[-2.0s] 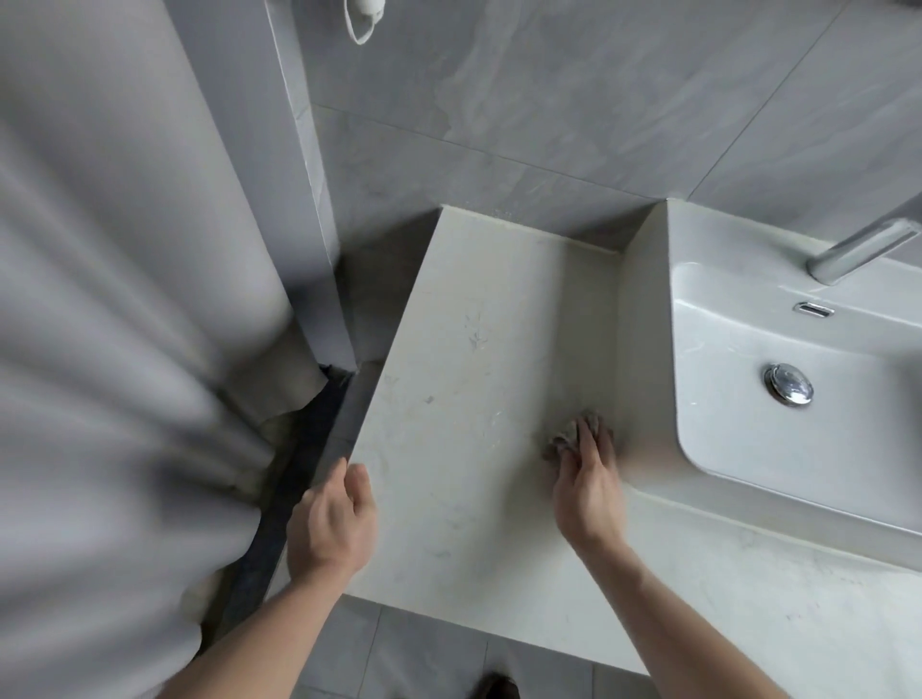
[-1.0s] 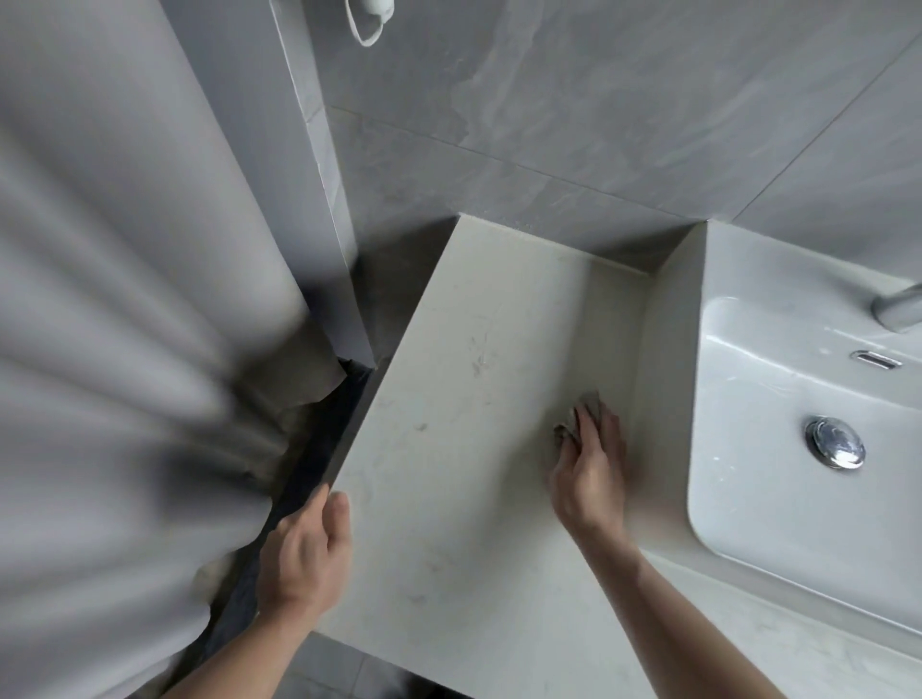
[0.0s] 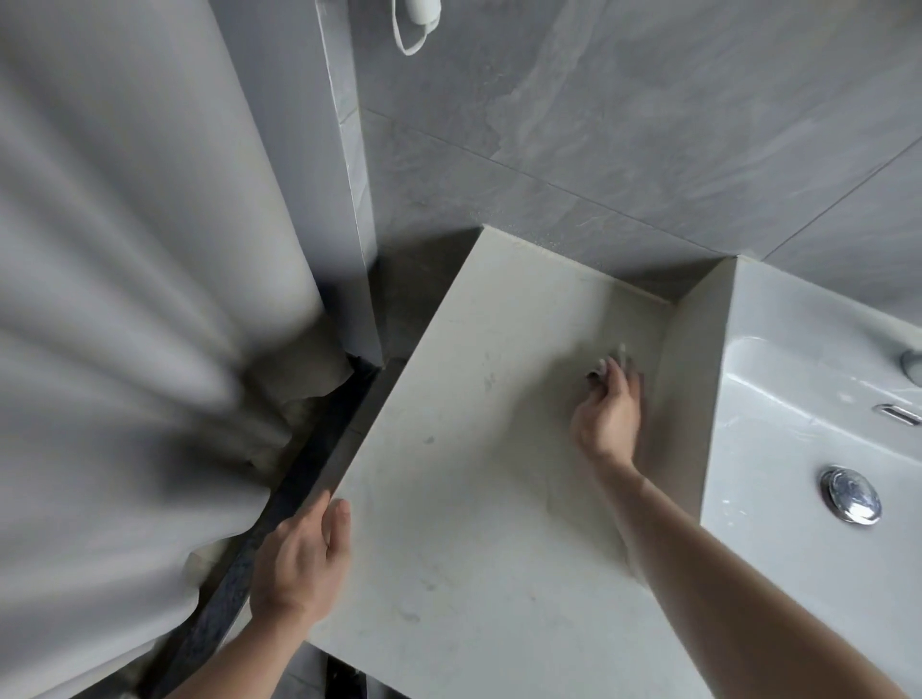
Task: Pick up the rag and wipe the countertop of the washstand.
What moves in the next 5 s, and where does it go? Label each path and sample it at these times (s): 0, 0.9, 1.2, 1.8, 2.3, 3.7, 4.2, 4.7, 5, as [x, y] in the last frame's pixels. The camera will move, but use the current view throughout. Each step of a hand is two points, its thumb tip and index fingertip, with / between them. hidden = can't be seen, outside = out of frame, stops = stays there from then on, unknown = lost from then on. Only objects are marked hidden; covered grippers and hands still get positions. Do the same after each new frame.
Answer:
small grey rag: [606, 368] [535, 355] [596, 355] [485, 346] [595, 337] [462, 284] [637, 306] [466, 247] [444, 249]
left hand: [342, 499]/[331, 489] [343, 498]/[335, 488] [342, 499]/[333, 495] [343, 497]/[332, 501] [343, 498]/[333, 500] [344, 497]/[329, 491] [340, 503]/[330, 512] [345, 501]/[339, 503] [347, 499]/[343, 499]
right hand: [601, 391]/[600, 372] [535, 381]/[534, 352] [580, 371]/[597, 354] [489, 371]/[486, 341] [575, 355]/[598, 333] [462, 309]/[462, 284] [625, 323]/[644, 303] [460, 284]/[464, 255] [461, 286]/[445, 241]

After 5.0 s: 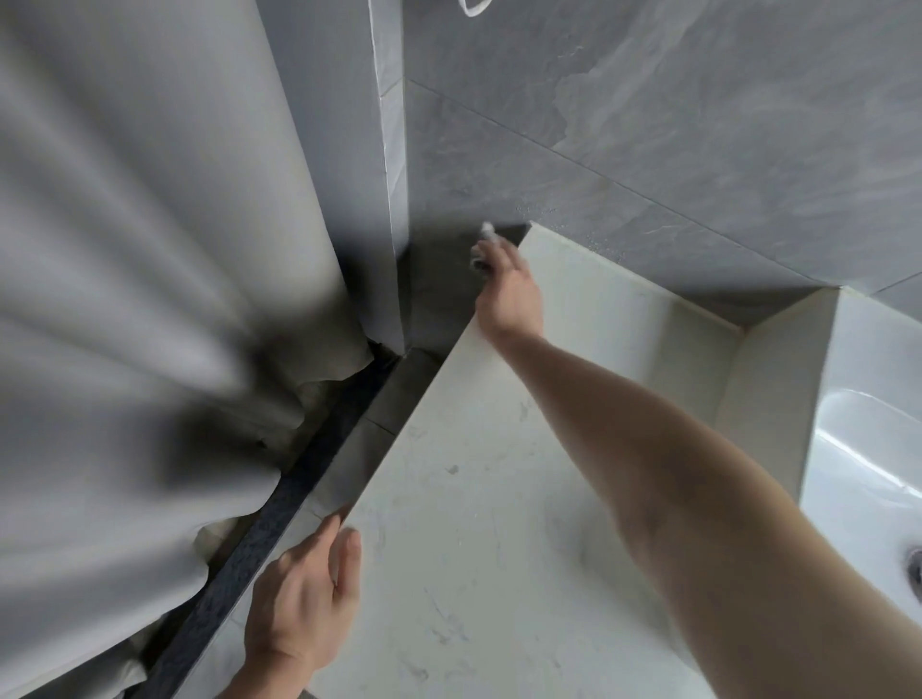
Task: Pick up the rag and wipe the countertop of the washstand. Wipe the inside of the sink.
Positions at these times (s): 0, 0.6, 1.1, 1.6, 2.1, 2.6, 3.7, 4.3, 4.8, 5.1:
small grey rag: [484, 248] [656, 299] [481, 270] [688, 330] [416, 389] [683, 347] outside outside outside outside
left hand: [357, 532]/[352, 523] [355, 531]/[348, 522] [358, 527]/[353, 507] [355, 526]/[338, 516] [347, 532]/[335, 528] [348, 532]/[332, 529] [350, 534]/[338, 514] [350, 539]/[335, 515] [439, 595]/[445, 518] [703, 635]/[691, 551]
right hand: [500, 292]/[486, 239] [626, 314]/[652, 297] [499, 301]/[481, 263] [663, 361]/[691, 327] [428, 431]/[415, 378] [681, 377]/[683, 344] outside/[491, 694] outside/[657, 685] outside outside

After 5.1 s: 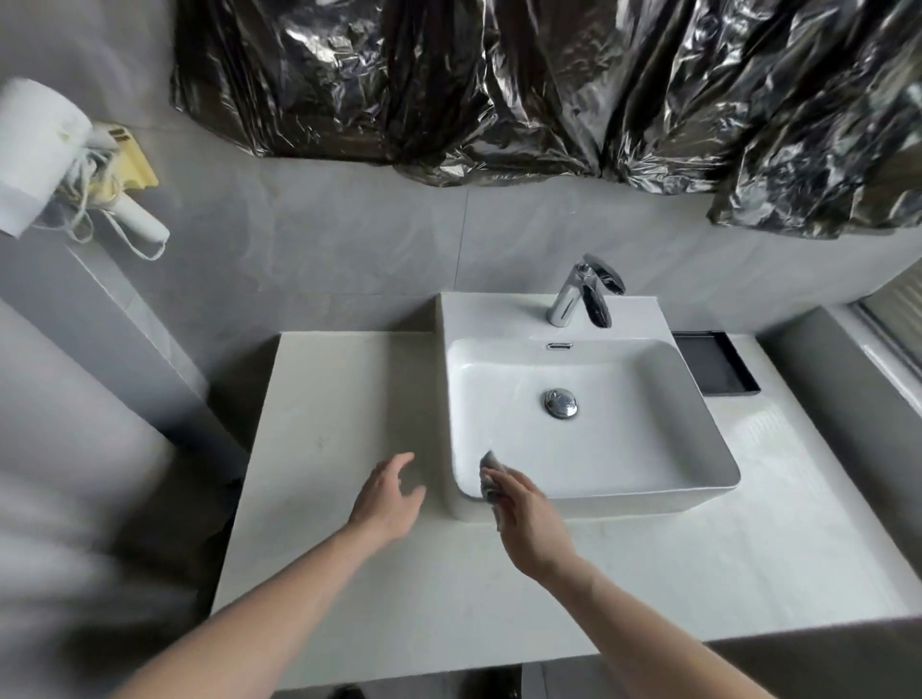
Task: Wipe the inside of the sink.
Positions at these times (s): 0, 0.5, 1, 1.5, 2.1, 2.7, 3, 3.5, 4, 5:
small grey rag: [490, 474] [625, 485] [637, 487] [732, 444] [682, 363] [572, 349] [558, 350] [488, 324] [505, 307] [459, 438]
left hand: [419, 490]/[409, 457] [451, 473]/[435, 438] [453, 477]/[454, 455] [452, 476]/[456, 446] [449, 437]/[454, 431] [446, 437]/[463, 429] [447, 437]/[464, 424] [450, 435]/[452, 421] [451, 430]/[458, 429] [456, 488]/[458, 465]
right hand: [502, 497]/[480, 481] [640, 502]/[628, 501] [655, 505]/[633, 497] [741, 473]/[724, 449] [689, 381]/[675, 361] [586, 360]/[575, 329] [572, 368]/[552, 351] [505, 355]/[486, 317] [518, 331]/[503, 299] [483, 447]/[448, 423]

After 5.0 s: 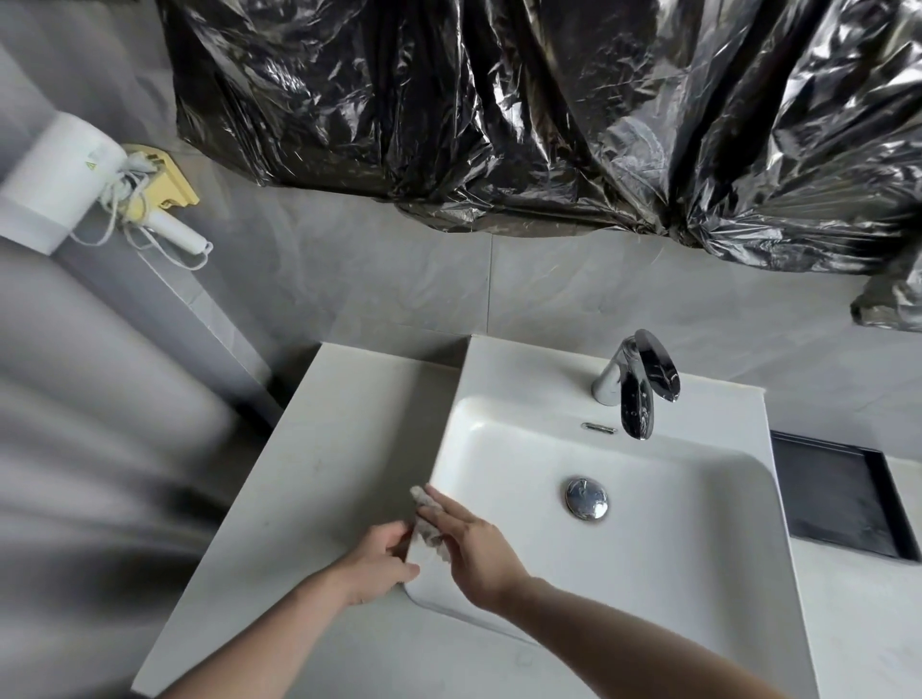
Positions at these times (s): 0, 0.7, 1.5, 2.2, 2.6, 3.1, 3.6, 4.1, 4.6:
small grey rag: [428, 517] [443, 516] [466, 481] [627, 652] [602, 603] [696, 669] [565, 630] outside [656, 650]
right hand: [454, 535]/[419, 497] [457, 544]/[430, 517] [492, 522]/[465, 464] [659, 663]/[630, 685] [620, 630]/[606, 635] [722, 690]/[687, 664] [591, 659]/[561, 661] outside/[756, 690] [687, 677]/[653, 659]

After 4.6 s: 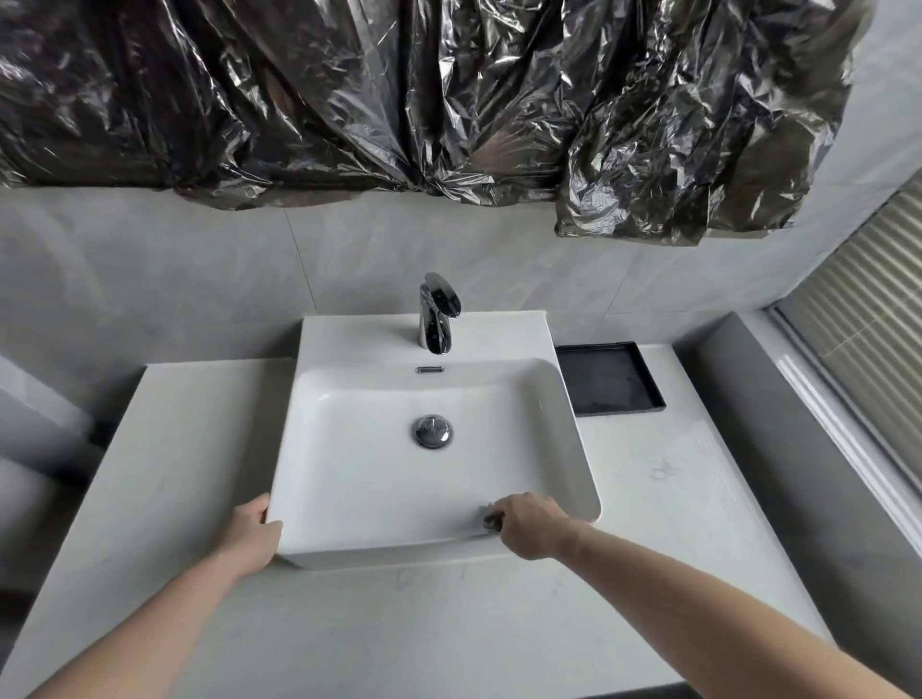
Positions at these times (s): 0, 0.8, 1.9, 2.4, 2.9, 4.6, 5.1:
small grey rag: [493, 517] [557, 517] [539, 385] [563, 502] [536, 433] [409, 374] [364, 376]
left hand: [279, 528]/[295, 512] [274, 528]/[279, 521] [277, 499]/[278, 498] [281, 494]/[283, 494] stops
right hand: [514, 525]/[494, 526] [588, 516]/[579, 529] [556, 395]/[537, 379] [576, 500]/[565, 506] [548, 437]/[538, 435] [403, 384]/[400, 380] unknown

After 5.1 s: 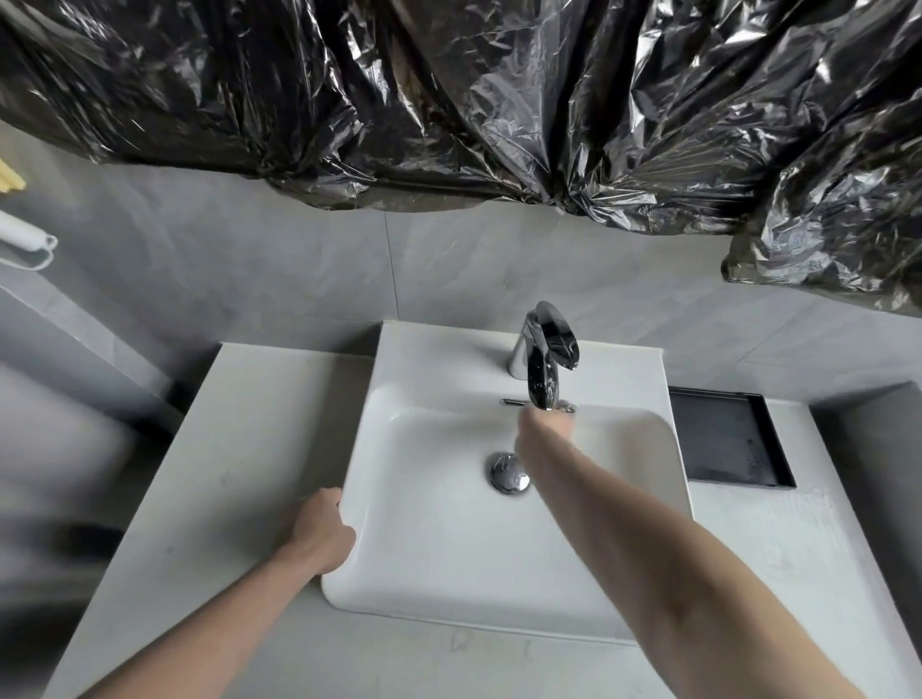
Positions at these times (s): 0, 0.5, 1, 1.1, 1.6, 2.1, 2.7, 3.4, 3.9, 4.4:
small grey rag: [443, 404] [394, 399] [588, 419] [577, 415] [375, 373] [462, 340] [429, 390] [649, 440] [649, 618] [440, 611]
left hand: [337, 530]/[344, 527] [339, 529]/[341, 524] [341, 524]/[348, 523] [341, 523]/[346, 521] [337, 528]/[342, 524] [332, 528]/[338, 525] [339, 526]/[347, 525] [340, 527]/[352, 526] [339, 534]/[348, 524] [312, 577]/[341, 559]

